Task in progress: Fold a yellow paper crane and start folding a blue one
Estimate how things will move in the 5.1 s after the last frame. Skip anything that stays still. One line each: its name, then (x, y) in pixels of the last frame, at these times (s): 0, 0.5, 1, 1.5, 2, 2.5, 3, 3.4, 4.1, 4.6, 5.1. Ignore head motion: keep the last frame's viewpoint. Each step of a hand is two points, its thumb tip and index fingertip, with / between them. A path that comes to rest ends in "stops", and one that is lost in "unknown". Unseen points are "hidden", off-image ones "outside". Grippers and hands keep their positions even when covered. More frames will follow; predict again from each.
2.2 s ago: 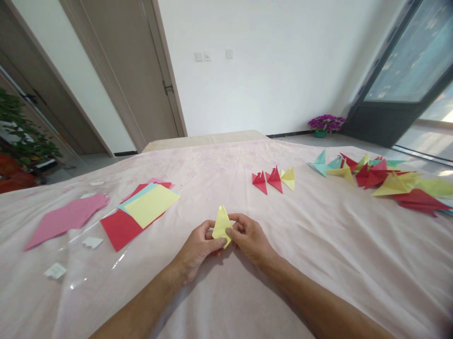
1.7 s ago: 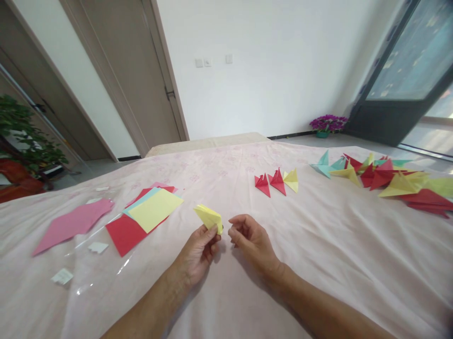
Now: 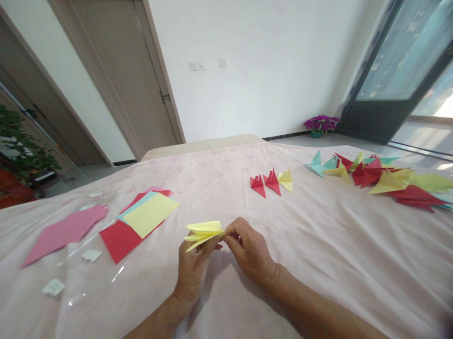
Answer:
folded yellow origami paper: (205, 233) (204, 237) (205, 232) (213, 232) (214, 238) (217, 242) (223, 249) (221, 248) (219, 247) (219, 241) (219, 241)
left hand: (219, 236)/(218, 235) (218, 240)/(216, 239) (214, 231)/(214, 237) (220, 234)/(217, 238) (218, 234)/(219, 240) (217, 243)/(223, 243) (214, 256)/(234, 239) (214, 247)/(221, 238) (214, 238)/(216, 238) (212, 234)/(208, 237) (213, 235)/(207, 234)
right hand: (226, 236)/(227, 240) (222, 238)/(224, 241) (225, 233)/(224, 242) (225, 235)/(225, 238) (222, 238)/(223, 236) (223, 240)/(225, 242) (234, 239)/(224, 238) (229, 241)/(219, 240) (227, 236)/(219, 236) (226, 229)/(228, 234) (226, 230)/(228, 231)

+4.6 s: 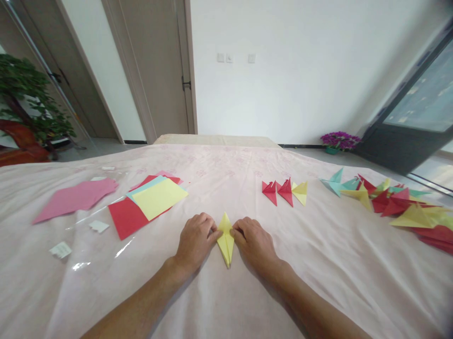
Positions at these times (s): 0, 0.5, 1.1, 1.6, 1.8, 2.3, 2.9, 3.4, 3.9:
left hand: (219, 232)/(215, 234) (220, 233)/(214, 231) (220, 240)/(223, 223) (221, 241)/(222, 218) (222, 241)/(222, 217) (223, 239)/(222, 214) (218, 236)/(223, 221) (216, 238)/(224, 232) (215, 236)/(227, 229)
right hand: (235, 230)/(236, 235) (234, 230)/(236, 232) (233, 236)/(233, 239) (232, 233)/(225, 227) (232, 234)/(225, 227) (232, 233)/(224, 227) (232, 232)/(228, 229) (231, 232)/(228, 235) (232, 235)/(227, 239)

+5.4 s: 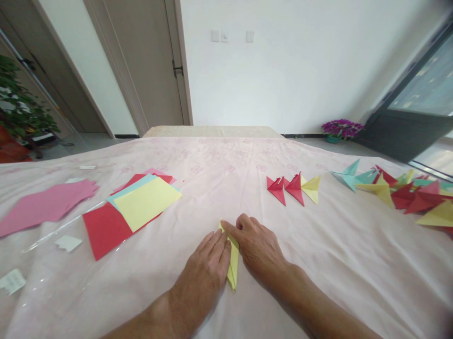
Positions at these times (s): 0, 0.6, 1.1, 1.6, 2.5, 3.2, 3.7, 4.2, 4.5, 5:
folded yellow origami paper: (232, 256) (228, 249) (227, 249) (227, 259) (222, 259) (217, 267) (216, 265) stops
left hand: (220, 258)/(232, 243) (217, 281)/(236, 261) (218, 302)/(245, 286) (216, 276)/(229, 256) (225, 268)/(224, 242) (210, 273)/(218, 258) (212, 253)/(211, 257) (211, 246)/(206, 253) (206, 249)/(208, 245) (210, 255)/(215, 257)
right hand: (238, 237)/(225, 228) (240, 232)/(223, 226) (237, 233)/(233, 230) (241, 248)/(242, 248) (237, 259)/(226, 253) (229, 267)/(220, 260) (227, 255)/(225, 257) (230, 252)/(231, 253) (226, 252)/(229, 255) (224, 254)/(224, 260)

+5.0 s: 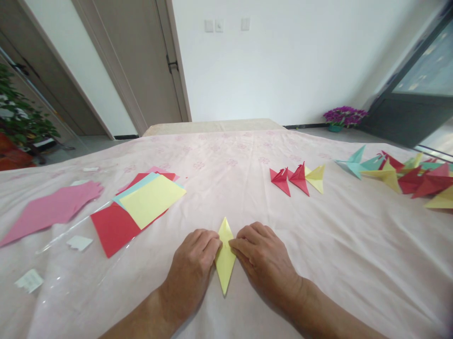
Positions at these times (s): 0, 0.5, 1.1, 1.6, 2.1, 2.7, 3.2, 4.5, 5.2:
left hand: (218, 248)/(223, 250) (224, 259)/(227, 252) (223, 258)/(232, 236) (222, 259)/(232, 240) (223, 260)/(231, 244) (222, 256)/(231, 244) (224, 255)/(232, 243) (221, 263)/(233, 249) (220, 264)/(234, 250)
right hand: (232, 247)/(232, 252) (240, 258)/(227, 253) (240, 245)/(227, 228) (238, 241)/(227, 228) (238, 237)/(228, 229) (237, 235)/(228, 227) (238, 235)/(227, 227) (246, 227)/(227, 225) (229, 225)/(229, 223)

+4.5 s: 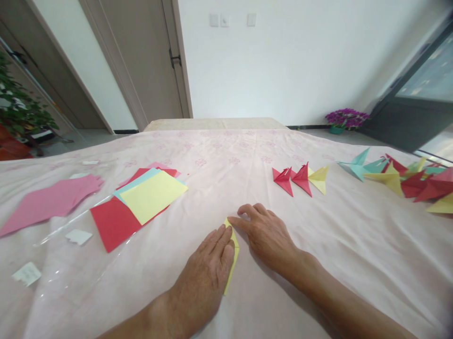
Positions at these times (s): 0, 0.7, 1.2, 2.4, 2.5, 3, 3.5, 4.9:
left hand: (223, 261)/(235, 248) (222, 262)/(237, 249) (220, 266)/(237, 249) (223, 254)/(234, 248) (219, 246)/(227, 239) (216, 239)/(224, 230) (218, 240)/(227, 230) (214, 235)/(224, 226)
right hand: (249, 226)/(230, 224) (232, 223)/(232, 221) (223, 213)/(234, 215) (244, 245)/(231, 226) (244, 245)/(231, 226) (244, 244)/(229, 225) (244, 246)/(229, 226) (241, 246)/(225, 224)

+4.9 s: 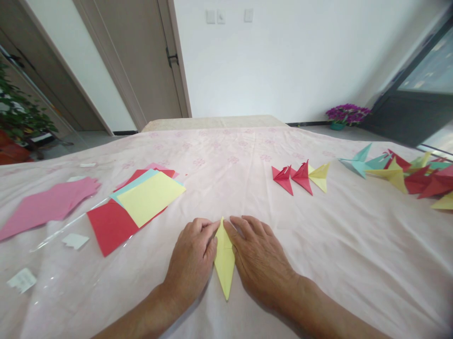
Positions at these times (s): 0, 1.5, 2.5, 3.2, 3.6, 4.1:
left hand: (212, 236)/(222, 227) (216, 237)/(223, 225) (210, 234)/(222, 223) (217, 238)/(224, 224) (226, 248)/(225, 226) (224, 250)/(223, 229)
right hand: (240, 247)/(224, 225) (239, 239)/(229, 233) (242, 239)/(225, 228) (238, 237)/(225, 229) (235, 233)/(226, 228) (239, 238)/(220, 223)

